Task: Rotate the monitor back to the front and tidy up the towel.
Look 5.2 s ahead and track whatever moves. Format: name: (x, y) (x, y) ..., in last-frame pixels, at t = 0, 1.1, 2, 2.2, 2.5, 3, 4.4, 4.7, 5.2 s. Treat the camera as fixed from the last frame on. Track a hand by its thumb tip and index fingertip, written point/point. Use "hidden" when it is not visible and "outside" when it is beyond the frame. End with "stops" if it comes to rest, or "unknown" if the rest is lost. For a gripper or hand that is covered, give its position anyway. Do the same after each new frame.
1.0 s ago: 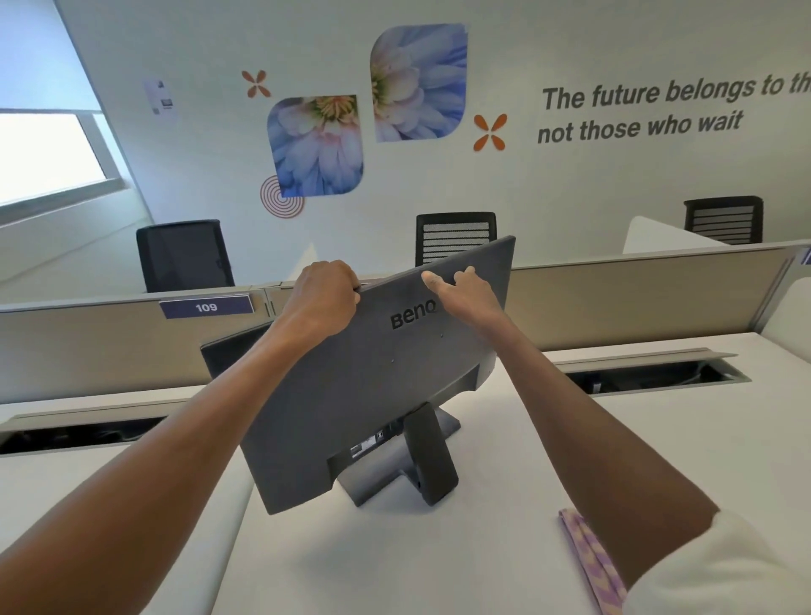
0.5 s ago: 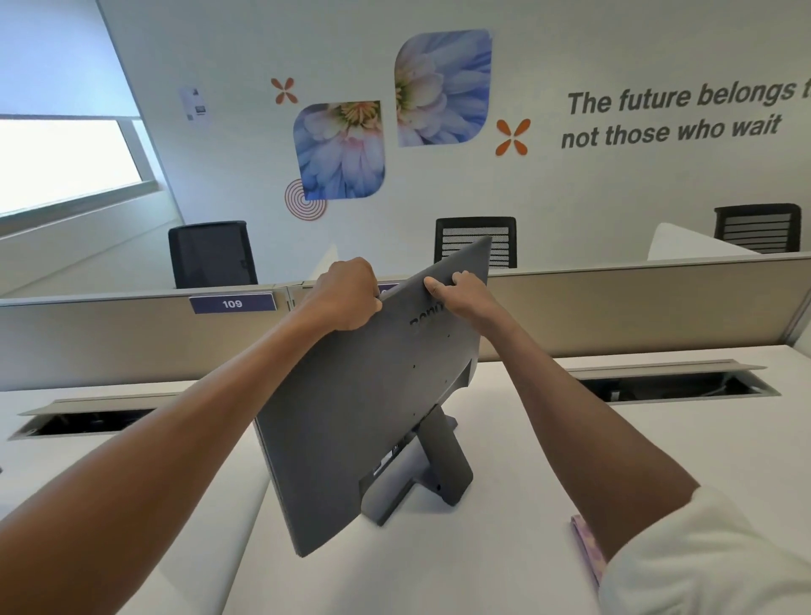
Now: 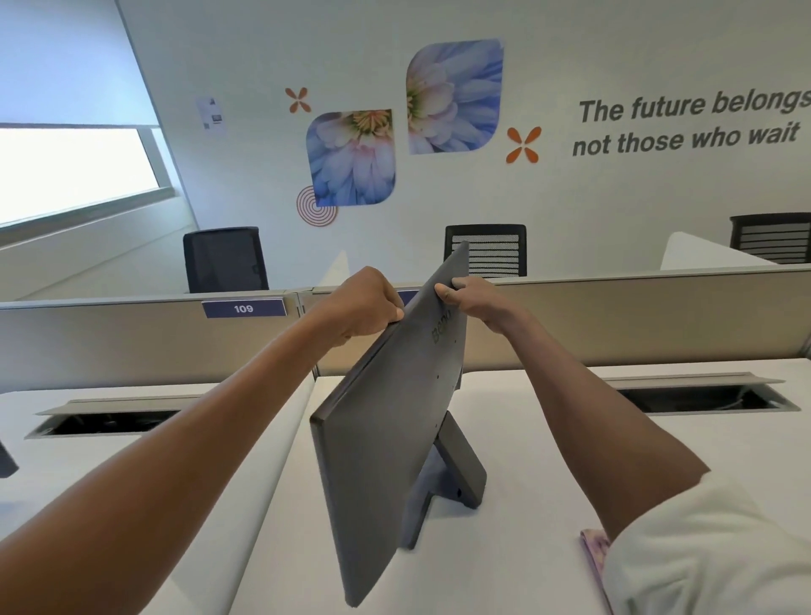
black BenQ monitor: (398, 416) (442, 425) (461, 396) (457, 390) (446, 379) (441, 365) (441, 353) stops
left hand: (394, 314)/(406, 319) (403, 291)/(439, 275) (389, 276)/(406, 277) (381, 273)/(405, 274) (379, 271)/(396, 270) (365, 274)/(388, 273) (395, 270)/(405, 269) (397, 271)/(406, 269) (417, 302)/(419, 279)
right hand: (433, 287)/(455, 300) (410, 341)/(431, 340) (462, 322)/(452, 314) (468, 315)/(461, 308) (482, 302)/(473, 295) (489, 286)/(465, 283) (519, 273)/(497, 269) (523, 270)/(501, 269) (540, 289)/(532, 274)

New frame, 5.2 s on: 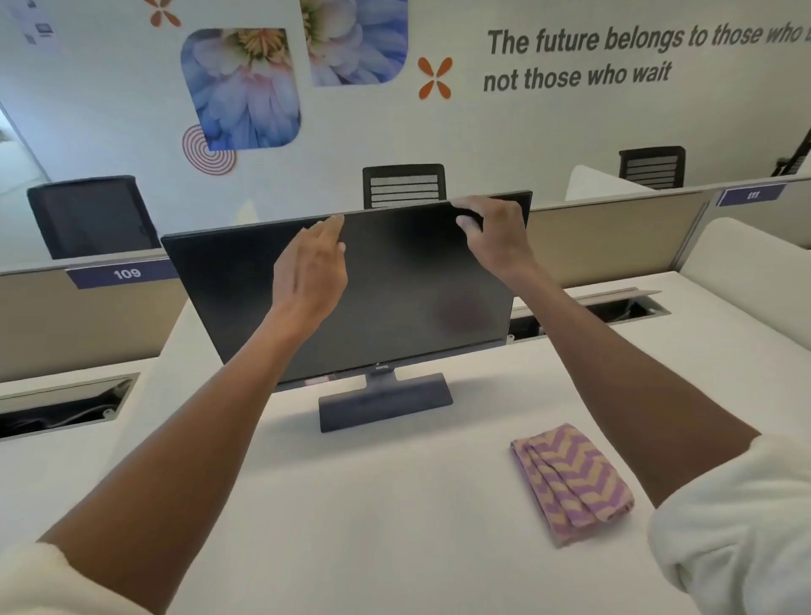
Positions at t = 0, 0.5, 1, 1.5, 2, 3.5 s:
black BenQ monitor: (367, 294) (347, 292) stops
pink and yellow zigzag towel: (572, 479) (572, 479) (583, 482) (599, 465) (606, 459) (605, 437)
left hand: (336, 241)/(336, 216) (461, 407)/(468, 404) (560, 491)/(557, 499) (563, 461)/(555, 455) (549, 462)/(533, 473) (576, 441)/(559, 411)
right hand: (465, 219)/(455, 203) (543, 433)/(549, 425) (561, 452)/(584, 461) (599, 419)/(604, 428) (643, 424)/(636, 426) (599, 489)/(602, 450)

